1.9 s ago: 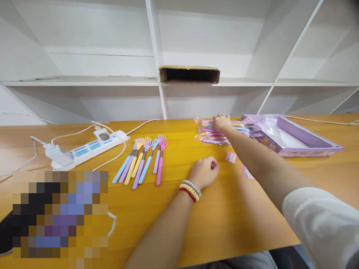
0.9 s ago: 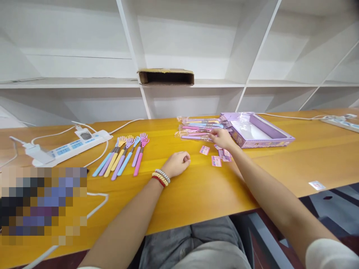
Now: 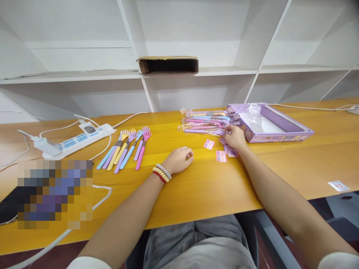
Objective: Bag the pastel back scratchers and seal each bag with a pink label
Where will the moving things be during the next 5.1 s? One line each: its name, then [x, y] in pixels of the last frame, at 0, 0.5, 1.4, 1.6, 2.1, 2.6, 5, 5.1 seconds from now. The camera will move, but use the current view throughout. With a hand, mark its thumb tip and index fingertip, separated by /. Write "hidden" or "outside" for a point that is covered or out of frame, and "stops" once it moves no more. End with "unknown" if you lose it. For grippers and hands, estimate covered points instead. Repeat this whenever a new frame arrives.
clear plastic bag: hidden hidden hidden hidden hidden hidden [258, 118] [264, 100]
pink label: [209, 144] [209, 144] [209, 144] [209, 144] [209, 144] [201, 143] [204, 147] [204, 147]
pink label: [221, 156] [221, 156] [221, 156] [221, 156] [221, 156] [212, 167] [208, 157] [208, 157]
pink label: hidden hidden [223, 140] [216, 145] [217, 146] [207, 147] hidden hidden
pink label: [231, 152] [231, 152] [231, 152] [231, 152] [230, 153] hidden [219, 160] [219, 160]
right hand: [226, 135]/[224, 130] [227, 138]/[228, 133] [223, 142]/[225, 143] [215, 146]/[215, 149] [220, 143]/[228, 145] [201, 154]/[200, 141] [267, 120]/[269, 120] [270, 113]/[270, 113]

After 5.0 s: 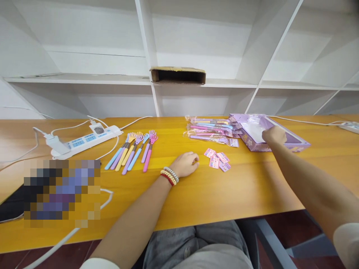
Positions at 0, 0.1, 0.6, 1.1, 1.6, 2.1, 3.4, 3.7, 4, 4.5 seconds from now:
pink back scratcher: [150, 152] [150, 152] [150, 152] [150, 152] [150, 152] [150, 150] [210, 140] [201, 145] [199, 150] [202, 147]
clear plastic bag: [259, 129] [265, 112] [195, 142] [184, 146] [176, 146] [178, 142] stops
left hand: [197, 163]/[198, 163] [198, 163]/[198, 163] [197, 156]/[198, 145] [199, 159]/[198, 155] [183, 148]/[182, 146] [154, 147]/[148, 147] [199, 161]/[193, 152] [196, 158]/[196, 157] [201, 157]/[202, 154] [191, 144]/[192, 156]
right hand: [267, 131]/[269, 130] [271, 125]/[271, 124] [206, 145]/[204, 144] [202, 162]/[196, 159] [198, 176]/[193, 167] [197, 172]/[194, 158] [206, 150]/[207, 154] [206, 154]/[206, 157] [205, 157]/[199, 155] [204, 155]/[197, 148]

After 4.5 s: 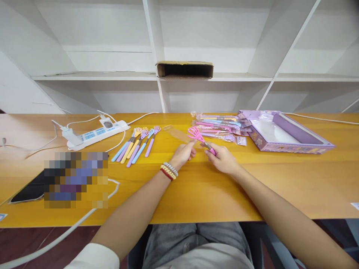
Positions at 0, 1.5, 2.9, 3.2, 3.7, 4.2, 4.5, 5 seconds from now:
left hand: [194, 140]/[195, 153] [185, 135]/[189, 140] [197, 146]/[195, 145] [195, 145]/[193, 146] [199, 147]/[193, 142] [180, 133]/[188, 139] [179, 134]/[186, 139] [182, 134]/[187, 141]
right hand: [207, 152]/[201, 145] [208, 152]/[206, 151] [206, 154]/[205, 153] [205, 155]/[204, 154] [206, 153]/[205, 153] [206, 154]/[206, 156] [207, 154]/[208, 157] [209, 152]/[210, 156]

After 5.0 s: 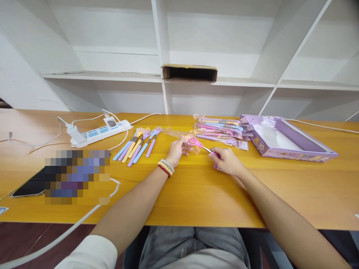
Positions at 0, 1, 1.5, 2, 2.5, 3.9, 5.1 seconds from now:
pink back scratcher: [205, 148] [205, 149] [205, 150] [204, 150] [197, 148] [197, 142] [197, 143]
clear plastic bag: [181, 137] [184, 138] [187, 140] [187, 140] [179, 140] [191, 140] [196, 145]
left hand: [185, 136]/[189, 143] [192, 139]/[193, 141] [196, 143]/[198, 144] [195, 140]/[197, 146] [183, 132]/[184, 137] [204, 149]/[203, 154] [207, 153]/[206, 159]
right hand: [211, 155]/[211, 159] [210, 157]/[209, 157] [209, 158]/[207, 144] [208, 160]/[205, 147] [208, 163]/[204, 148] [207, 165]/[205, 151] [208, 163]/[204, 153]

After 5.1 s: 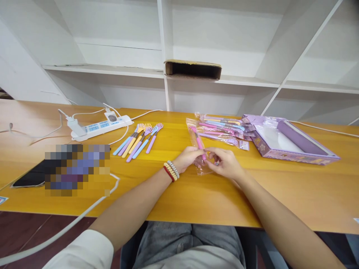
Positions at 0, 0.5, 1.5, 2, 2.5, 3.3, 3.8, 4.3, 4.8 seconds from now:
pink back scratcher: [198, 141] [198, 141] [193, 138] [196, 144] [194, 149] [194, 148] [194, 150] [196, 154] [195, 154]
clear plastic bag: [197, 143] [197, 143] [192, 139] [195, 144] [192, 146] [192, 148] [193, 149] [194, 152] [194, 152]
left hand: [208, 151]/[207, 158] [208, 151]/[207, 156] [209, 151]/[208, 158] [206, 148]/[196, 164] [198, 154]/[200, 153] [196, 153]/[199, 152] [199, 155]/[201, 156] [201, 163]/[202, 161] [203, 172]/[202, 162]
right hand: [208, 161]/[204, 151] [207, 161]/[204, 149] [208, 157]/[201, 151] [206, 158]/[202, 155] [205, 164]/[200, 163] [210, 176]/[207, 176] [208, 163]/[206, 164] [204, 165]/[203, 168] [203, 165]/[204, 164]

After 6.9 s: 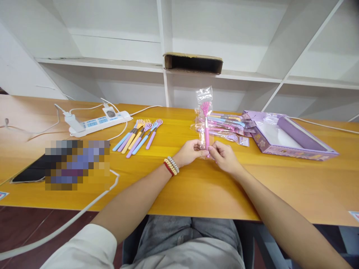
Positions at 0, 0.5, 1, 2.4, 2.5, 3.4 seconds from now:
pink back scratcher: [206, 129] [203, 133] [201, 133] [205, 135] stops
clear plastic bag: [205, 123] [200, 127] [198, 127] [203, 130] [203, 130] [203, 135]
right hand: [209, 149]/[212, 155] [207, 152]/[210, 158] [207, 152]/[211, 159] [209, 153]/[216, 165] stops

